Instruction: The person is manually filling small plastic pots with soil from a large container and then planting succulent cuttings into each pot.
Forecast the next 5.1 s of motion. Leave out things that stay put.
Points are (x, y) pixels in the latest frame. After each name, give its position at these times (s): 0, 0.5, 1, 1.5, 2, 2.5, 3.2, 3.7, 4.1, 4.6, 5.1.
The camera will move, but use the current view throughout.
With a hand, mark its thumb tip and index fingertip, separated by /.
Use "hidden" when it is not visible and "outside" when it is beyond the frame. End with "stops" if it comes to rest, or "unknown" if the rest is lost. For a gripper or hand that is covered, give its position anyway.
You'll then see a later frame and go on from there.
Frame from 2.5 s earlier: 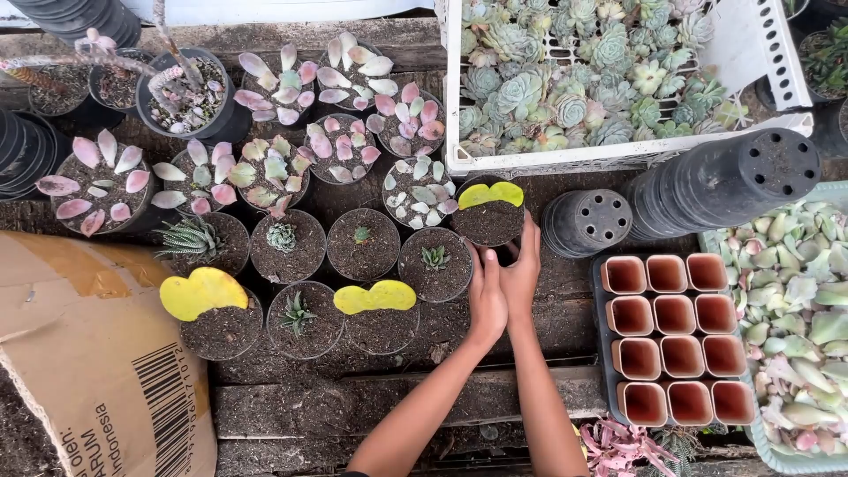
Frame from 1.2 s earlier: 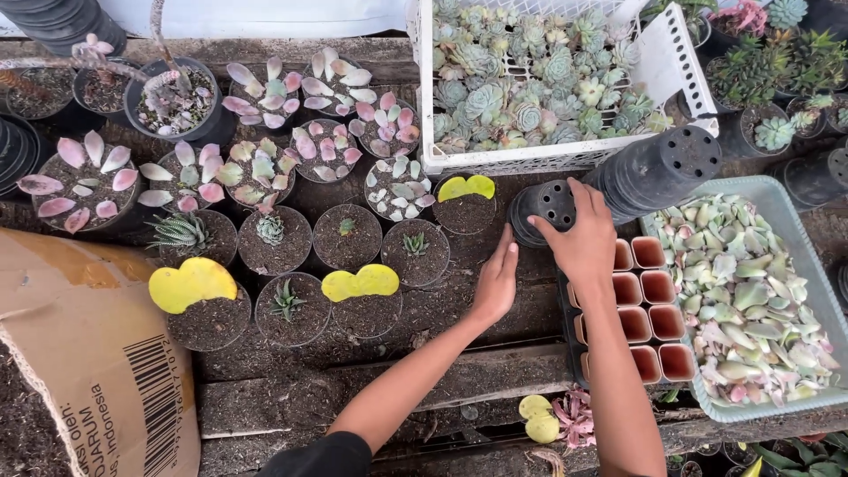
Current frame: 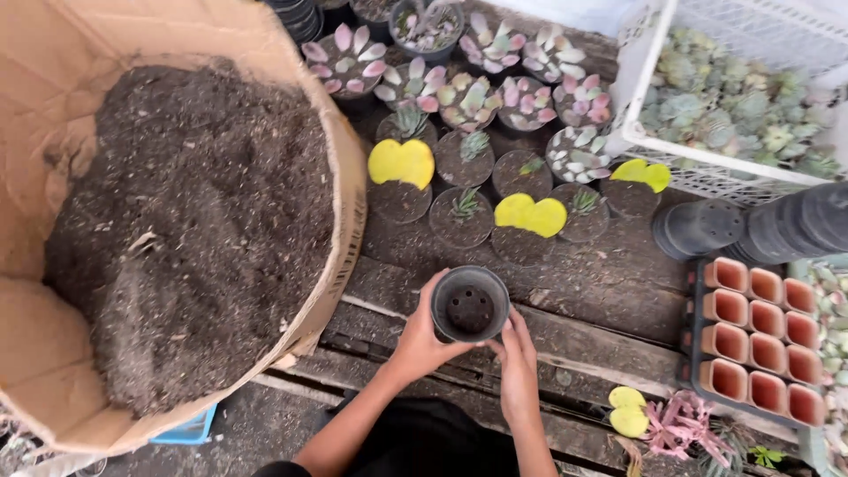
left hand: (478, 339)/(445, 270) (463, 336)/(438, 279) (458, 339)/(437, 279) (447, 338)/(440, 284) (424, 365)/(417, 293) (195, 228)/(205, 205) (228, 242)/(235, 222) (232, 254)/(234, 248) (216, 238)/(212, 230) (186, 240)/(230, 228) (177, 239)/(219, 218)
right hand: (505, 317)/(499, 298) (479, 317)/(487, 293) (481, 323)/(487, 301) (481, 321)/(485, 300) (500, 312)/(514, 284) (214, 244)/(216, 204) (271, 265)/(267, 239) (265, 243)/(262, 227) (262, 236)/(259, 218) (246, 263)/(265, 232) (220, 266)/(236, 225)

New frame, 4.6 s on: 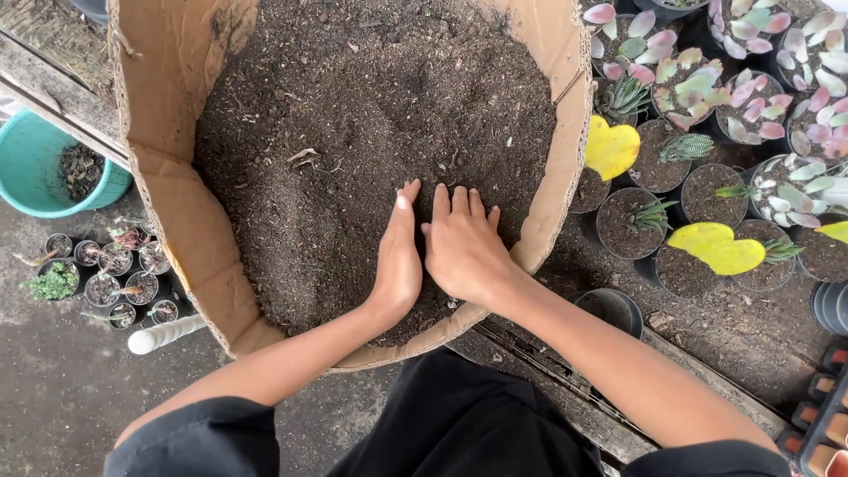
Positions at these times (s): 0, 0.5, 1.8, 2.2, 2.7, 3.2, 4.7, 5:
left hand: (398, 196)/(418, 181) (389, 193)/(414, 169) (670, 302)/(707, 257) (630, 312)/(655, 296) (632, 316)/(643, 294) (661, 315)/(655, 285) (567, 338)/(597, 316) (581, 327)/(626, 318)
right hand: (427, 225)/(442, 190) (403, 222)/(418, 176) (566, 344)/(567, 300) (588, 330)/(587, 286) (603, 328)/(601, 285) (634, 357)/(627, 308) (586, 360)/(595, 331) (589, 356)/(605, 325)

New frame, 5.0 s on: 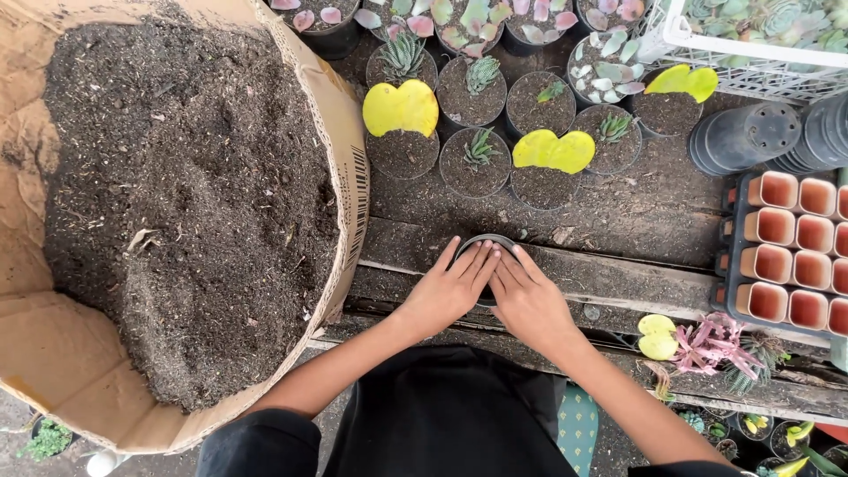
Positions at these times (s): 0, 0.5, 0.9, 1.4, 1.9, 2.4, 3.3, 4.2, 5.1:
left hand: (471, 279)/(498, 254) (470, 286)/(491, 269) (470, 291)/(474, 285) (456, 288)/(474, 266) (464, 290)/(477, 275) (467, 291)/(479, 280) (435, 353)/(451, 319) (153, 163)/(180, 140) (155, 193)/(169, 153)
right hand: (493, 301)/(492, 267) (497, 297)/(490, 276) (496, 302)/(491, 288) (498, 305)/(492, 270) (499, 297)/(492, 280) (500, 296)/(492, 284) (465, 314)/(463, 284) (176, 159)/(203, 138) (149, 162)/(127, 148)

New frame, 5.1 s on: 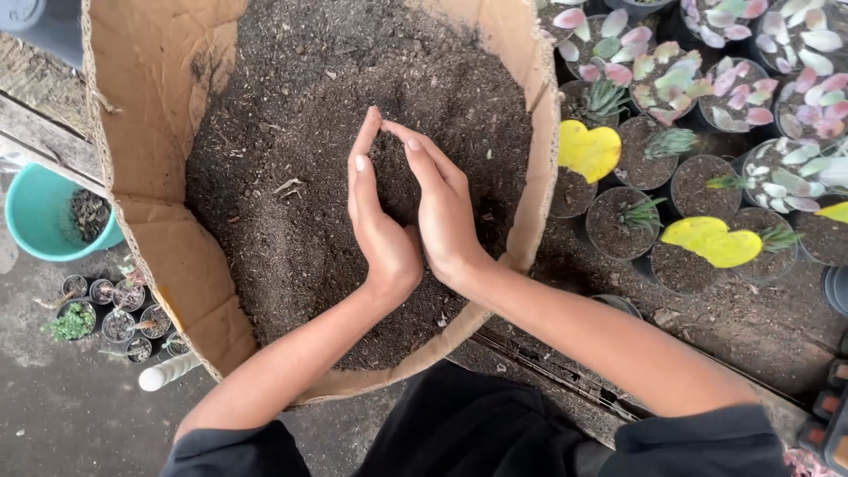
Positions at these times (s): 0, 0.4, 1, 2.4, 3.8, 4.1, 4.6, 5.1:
left hand: (378, 166)/(391, 129) (513, 268)/(538, 230) (630, 322)/(656, 302) (616, 303)/(627, 304) (570, 336)/(601, 328) (567, 343)/(588, 340) (581, 347)/(623, 346) (565, 336)/(618, 331)
right hand: (408, 141)/(380, 117) (636, 265)/(595, 199) (662, 345)/(651, 316) (646, 408)/(642, 333) (604, 366)/(607, 333) (596, 368)/(596, 345) (595, 378)/(595, 355) (598, 369)/(607, 336)

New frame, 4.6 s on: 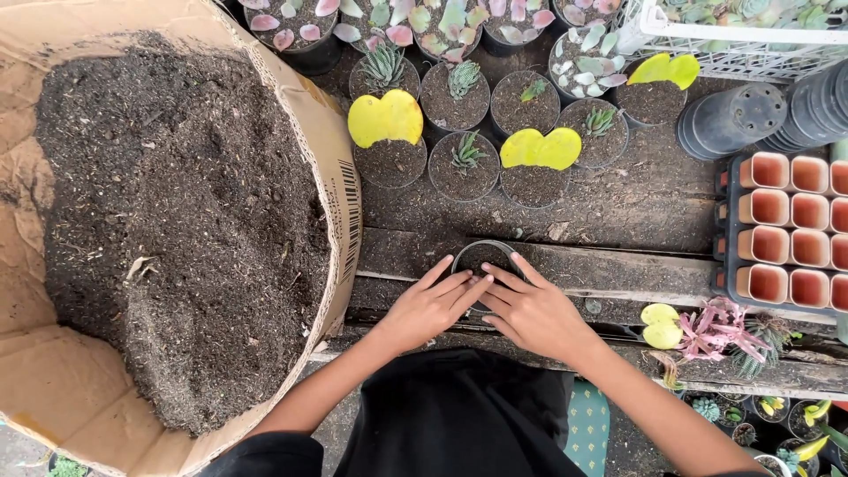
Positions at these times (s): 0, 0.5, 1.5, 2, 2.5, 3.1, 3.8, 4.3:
left hand: (462, 294)/(489, 278) (453, 289)/(487, 265) (459, 287)/(485, 257) (463, 292)/(471, 285) (448, 288)/(464, 270) (406, 394)/(428, 342) (161, 228)/(188, 209) (169, 259)/(201, 225)
right hand: (484, 316)/(483, 295) (491, 306)/(487, 274) (505, 304)/(487, 262) (500, 302)/(490, 291) (504, 298)/(496, 276) (464, 305)/(449, 278) (206, 244)/(216, 215) (202, 268)/(216, 243)

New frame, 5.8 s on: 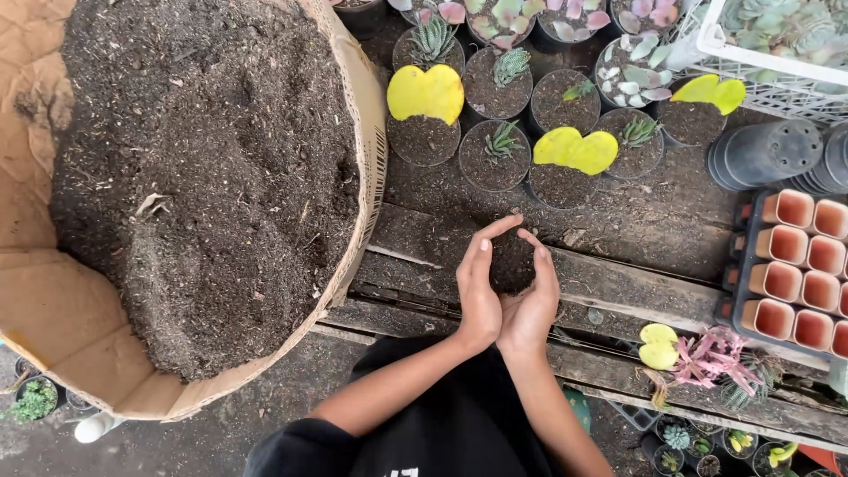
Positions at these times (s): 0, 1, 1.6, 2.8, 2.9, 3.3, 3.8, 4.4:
left hand: (484, 240)/(512, 216) (482, 222)/(502, 201) (507, 269)/(514, 229) (484, 292)/(508, 262) (483, 299)/(508, 250) (472, 276)/(505, 250) (468, 275)/(505, 249) (479, 285)/(490, 274)
right hand: (538, 250)/(523, 231) (515, 310)/(500, 246) (507, 303)/(516, 254) (505, 305)/(502, 273) (502, 305)/(502, 257) (504, 303)/(504, 257) (510, 298)/(506, 251) (523, 294)/(512, 275)

